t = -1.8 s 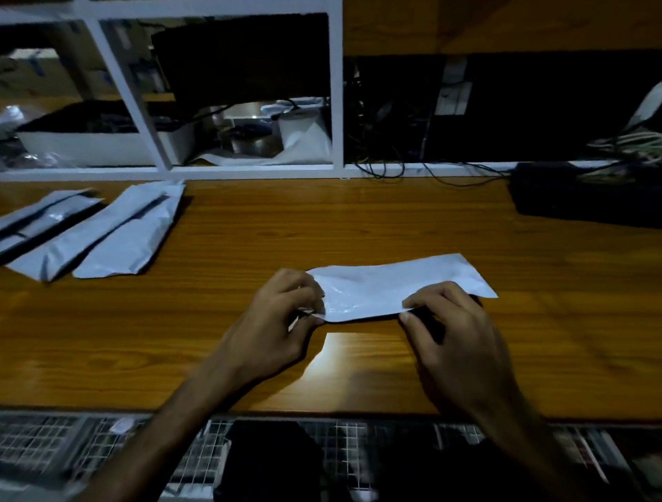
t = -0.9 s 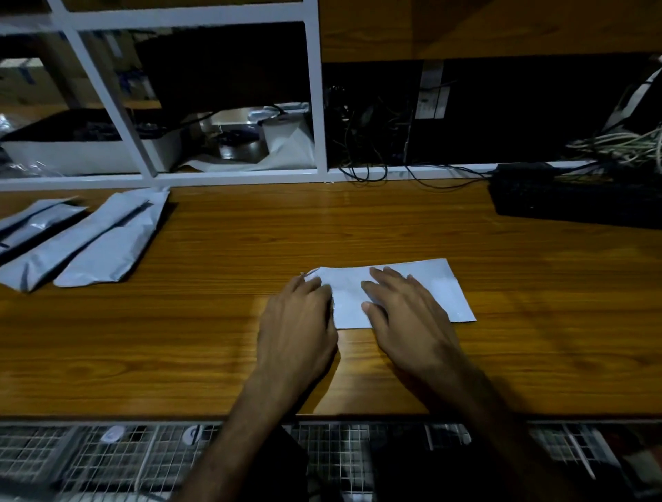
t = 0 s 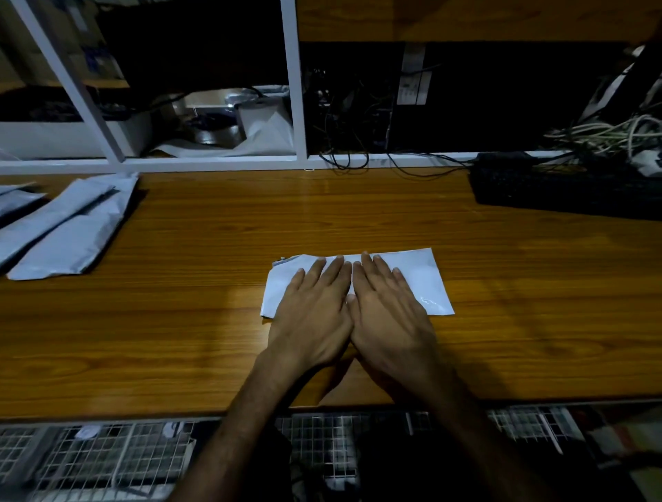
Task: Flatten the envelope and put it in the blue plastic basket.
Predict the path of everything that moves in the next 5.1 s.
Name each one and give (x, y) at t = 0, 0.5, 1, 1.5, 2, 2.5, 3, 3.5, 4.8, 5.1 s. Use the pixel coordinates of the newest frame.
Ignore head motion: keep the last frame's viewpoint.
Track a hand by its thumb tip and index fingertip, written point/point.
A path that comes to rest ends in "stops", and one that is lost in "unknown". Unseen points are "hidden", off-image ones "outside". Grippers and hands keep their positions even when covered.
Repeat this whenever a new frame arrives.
left hand: (347, 295)/(351, 261) (350, 293)/(338, 252) (346, 292)/(323, 250) (350, 287)/(296, 247) (284, 278)/(272, 247) (262, 280)/(259, 267) (357, 280)/(358, 261) (356, 277)/(341, 248) (328, 276)/(277, 242) (292, 273)/(270, 241)
right hand: (352, 291)/(356, 256) (354, 293)/(377, 254) (353, 292)/(395, 250) (369, 289)/(424, 250) (430, 282)/(433, 252) (445, 274)/(443, 252) (361, 278)/(359, 250) (361, 271)/(371, 246) (384, 272)/(431, 243) (422, 269)/(433, 243)

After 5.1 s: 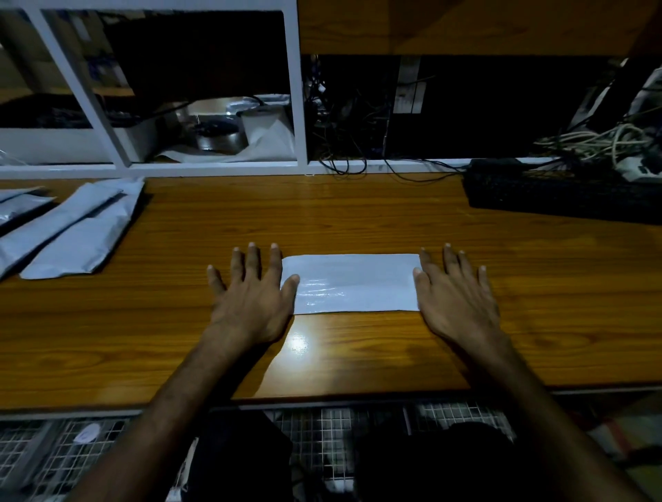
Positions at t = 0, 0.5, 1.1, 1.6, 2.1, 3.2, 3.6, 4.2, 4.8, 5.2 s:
left hand: (295, 272)/(273, 242) (276, 272)/(264, 259) (349, 255)/(338, 253) (336, 254)/(315, 231) (297, 253)/(282, 230) (278, 255)/(268, 236) (355, 284)/(355, 263) (359, 287)/(320, 251) (316, 283)/(276, 250) (274, 285)/(263, 260)
right hand: (418, 268)/(428, 244) (442, 267)/(444, 254) (361, 248)/(365, 246) (369, 249)/(372, 240) (389, 248)/(390, 238) (439, 257)/(438, 246) (369, 276)/(362, 253) (369, 283)/(400, 251) (400, 279)/(424, 251) (432, 280)/(430, 254)

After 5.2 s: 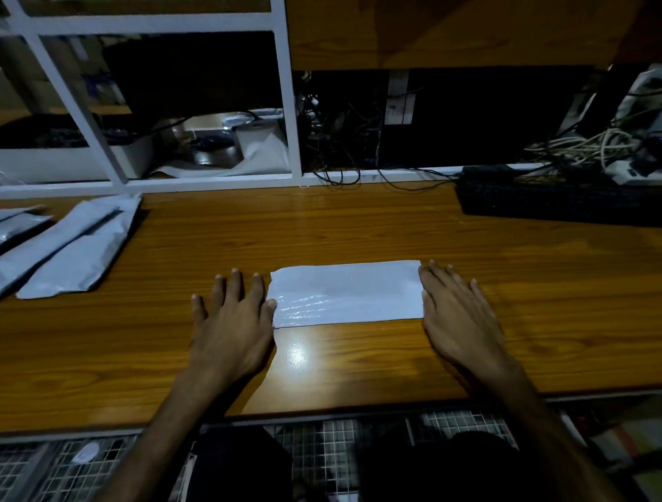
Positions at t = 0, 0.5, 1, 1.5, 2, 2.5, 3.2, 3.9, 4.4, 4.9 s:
white plastic envelope: (348, 294) (351, 294) (354, 283) (395, 312) outside outside outside outside outside outside
left hand: (270, 298)/(258, 273) (286, 274)/(285, 274) (286, 249)/(292, 249) (321, 256)/(318, 246) outside outside outside outside outside outside
right hand: (427, 289)/(424, 262) (402, 292)/(423, 257) (392, 286)/(430, 220) (455, 321)/(459, 312) outside outside outside outside outside outside

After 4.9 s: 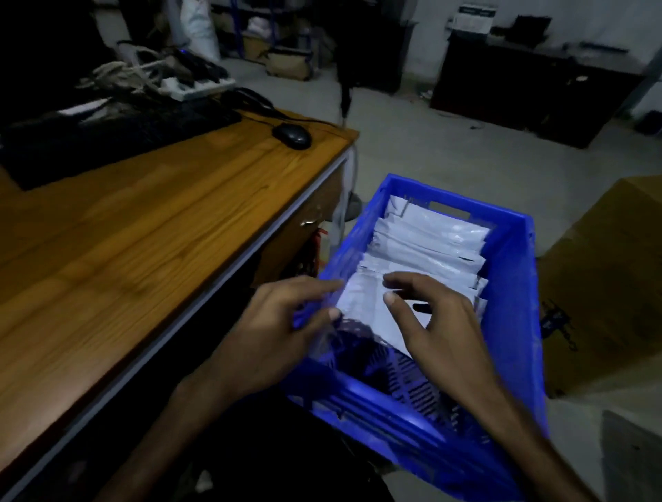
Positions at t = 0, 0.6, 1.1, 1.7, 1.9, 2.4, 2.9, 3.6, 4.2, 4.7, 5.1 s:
right hand: (390, 292)/(383, 279) outside unknown

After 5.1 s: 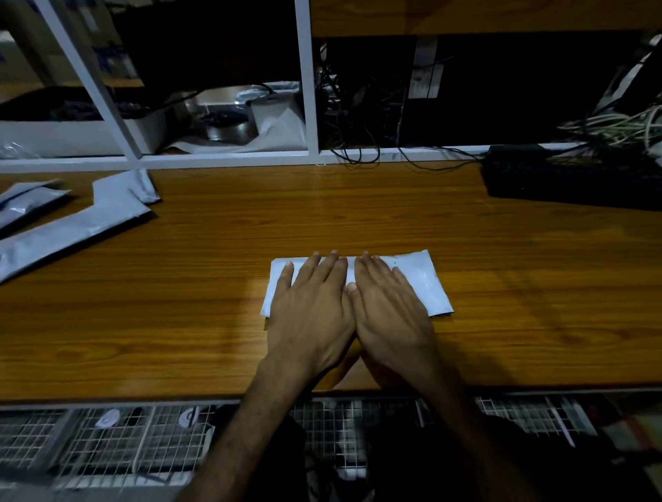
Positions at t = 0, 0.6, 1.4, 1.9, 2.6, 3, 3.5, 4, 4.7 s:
left hand: (347, 283)/(345, 256) (343, 283)/(330, 255) (345, 280)/(303, 252) (302, 287)/(270, 250) (267, 303)/(263, 258) (356, 270)/(359, 262) (359, 278)/(349, 254) (357, 277)/(332, 255) (324, 272)/(294, 250)
right hand: (356, 284)/(359, 254) (355, 284)/(375, 256) (357, 281)/(412, 247) (399, 282)/(425, 251) (440, 276)/(446, 250) (358, 276)/(351, 254) (364, 278)/(364, 252) (367, 277)/(385, 252) (397, 276)/(420, 248)

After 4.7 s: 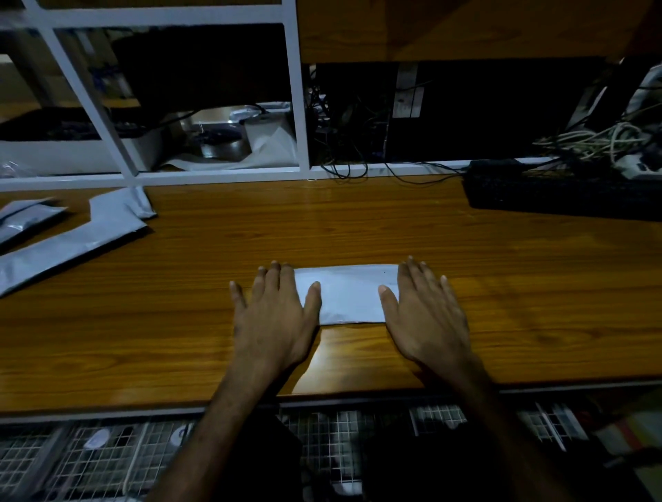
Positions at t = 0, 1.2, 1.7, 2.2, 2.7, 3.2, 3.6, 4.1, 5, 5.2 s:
left hand: (315, 281)/(287, 261) (328, 275)/(329, 270) (350, 284)/(341, 265) (352, 288)/(328, 265) (343, 289)/(307, 269) (305, 287)/(280, 265) (282, 293)/(263, 263) (259, 304)/(248, 282) (305, 299)/(304, 252) (311, 298)/(301, 252)
right hand: (384, 284)/(406, 257) (367, 268)/(363, 257) (348, 283)/(348, 259) (359, 285)/(369, 261) (372, 285)/(389, 259) (403, 285)/(414, 260) (417, 285)/(421, 259) (428, 285)/(430, 262) (399, 301)/(403, 248) (409, 290)/(415, 263)

